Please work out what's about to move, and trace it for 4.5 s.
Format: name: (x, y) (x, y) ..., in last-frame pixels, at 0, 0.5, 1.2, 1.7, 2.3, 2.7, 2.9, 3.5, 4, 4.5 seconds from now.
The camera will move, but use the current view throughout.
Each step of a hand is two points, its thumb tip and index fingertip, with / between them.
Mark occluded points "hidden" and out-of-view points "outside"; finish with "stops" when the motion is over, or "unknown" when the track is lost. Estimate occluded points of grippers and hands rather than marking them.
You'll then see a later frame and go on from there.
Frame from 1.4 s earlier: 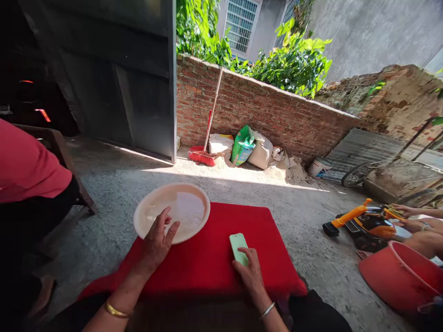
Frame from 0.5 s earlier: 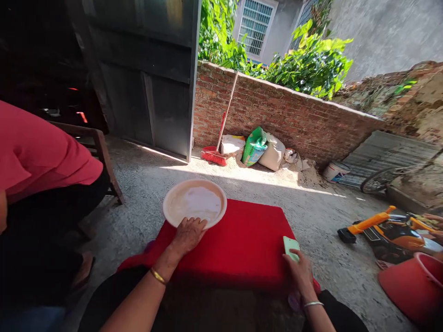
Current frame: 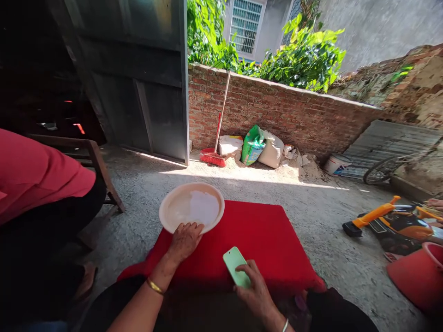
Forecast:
light green scrub brush: (237, 267) (246, 274) (181, 281) (194, 260) (314, 251) (264, 254) (274, 246) (227, 242) (250, 221) (281, 210)
left hand: (197, 233)/(202, 229) (200, 233)/(203, 230) (189, 234)/(192, 230) (194, 230)/(192, 231) (199, 236)/(200, 230) (197, 234)/(199, 229) (196, 234)/(199, 229) (195, 234)/(199, 231) (196, 237)/(198, 234) (195, 238)/(198, 235)
right hand: (241, 287)/(237, 273) (244, 292)/(244, 281) (187, 303)/(180, 290) (192, 284)/(191, 272) (302, 252)/(307, 253) (266, 264)/(264, 256) (273, 257)/(272, 250) (232, 254)/(229, 245) (245, 227)/(247, 224) (270, 207)/(276, 208)

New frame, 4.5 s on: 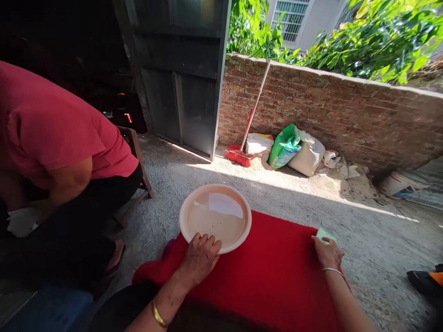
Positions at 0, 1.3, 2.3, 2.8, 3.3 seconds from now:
light green scrub brush: (326, 239) (269, 243) (246, 251) (302, 273) (241, 310)
left hand: (215, 252)/(218, 249) (214, 248)/(219, 243) (220, 246)/(222, 242) (219, 249)/(223, 245) (244, 299)/(249, 277)
right hand: (309, 231)/(316, 234) (265, 257)/(268, 246) (237, 269)/(242, 253) (292, 281)/(293, 271) outside/(238, 312)

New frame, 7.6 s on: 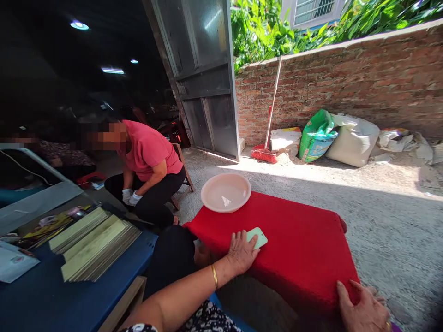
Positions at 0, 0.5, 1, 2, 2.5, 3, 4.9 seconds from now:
light green scrub brush: (255, 239) (290, 253) (225, 232) (239, 269) (265, 300) (355, 266) (311, 219)
left hand: (257, 251)/(256, 236) (292, 267)/(289, 246) (229, 240)/(228, 228) (237, 287)/(238, 269) (259, 324)/(262, 295) (247, 232)/(251, 224) (223, 219)/(225, 223)
right hand: (343, 279)/(350, 284) (344, 279)/(350, 284) (343, 279)/(351, 284) (299, 274)/(302, 262) (260, 319)/(253, 291) (341, 262)/(352, 266) (300, 224)/(309, 219)

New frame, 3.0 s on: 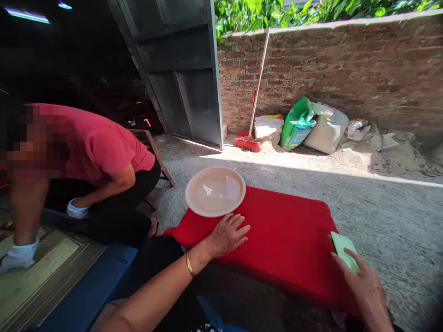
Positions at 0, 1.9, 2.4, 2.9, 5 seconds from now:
light green scrub brush: (345, 252) (305, 210) (276, 205) (270, 197) (253, 229)
left hand: (244, 233)/(248, 223) (215, 219)/(216, 221) (213, 215)/(215, 217) (212, 215)/(217, 218) (219, 214)/(222, 214)
right hand: (335, 250)/(341, 250) (296, 216)/(303, 210) (272, 214)/(278, 206) (266, 204)/(271, 197) (249, 246)/(252, 232)

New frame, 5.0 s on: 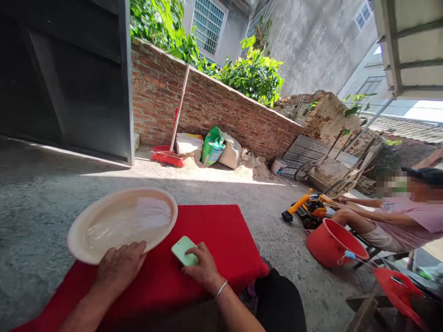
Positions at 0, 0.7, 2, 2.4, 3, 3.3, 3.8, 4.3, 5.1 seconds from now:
light green scrub brush: (186, 252) (213, 229) (180, 275) (223, 249) (244, 253) (200, 290) (213, 296) (250, 270) (197, 305)
right hand: (184, 273)/(185, 255) (210, 239)/(211, 234) (186, 286)/(183, 274) (218, 260)/(221, 254) (236, 260)/(240, 257) (202, 309)/(201, 292) (213, 312)/(213, 295) (243, 283)/(246, 274) (200, 329)/(197, 310)

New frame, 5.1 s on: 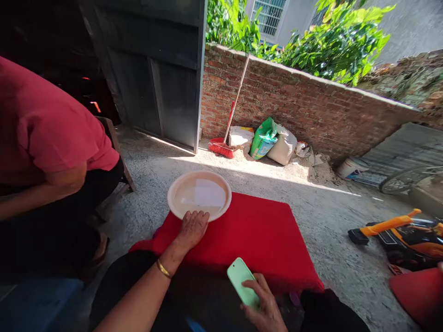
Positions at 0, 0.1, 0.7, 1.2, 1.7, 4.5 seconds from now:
light green scrub brush: (244, 282) (285, 273) (272, 273) (236, 264) hidden (287, 225)
right hand: (245, 303)/(244, 286) (278, 283)/(281, 273) (269, 288)/(271, 275) (240, 278)/(239, 264) unknown

